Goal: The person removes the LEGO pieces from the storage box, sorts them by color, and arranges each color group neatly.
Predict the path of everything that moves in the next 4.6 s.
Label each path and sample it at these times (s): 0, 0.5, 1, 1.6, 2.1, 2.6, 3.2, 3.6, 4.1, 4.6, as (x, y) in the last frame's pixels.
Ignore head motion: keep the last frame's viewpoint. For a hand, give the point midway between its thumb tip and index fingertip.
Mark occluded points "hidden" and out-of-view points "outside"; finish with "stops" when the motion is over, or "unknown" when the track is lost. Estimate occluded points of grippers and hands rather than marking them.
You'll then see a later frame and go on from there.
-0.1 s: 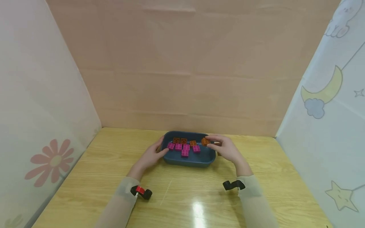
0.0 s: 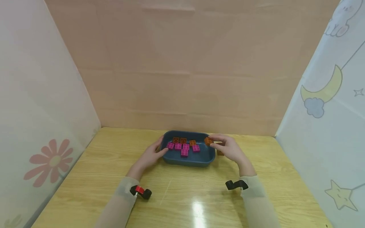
brown square LEGO brick: (208, 141) (222, 140) (228, 145) (228, 150) (228, 151) (228, 151) (228, 151) (228, 151) (228, 151) hidden
right hand: (213, 142) (228, 141) (233, 146) (233, 150) (232, 151) (232, 150) (233, 150) (234, 148) (228, 142) (206, 141)

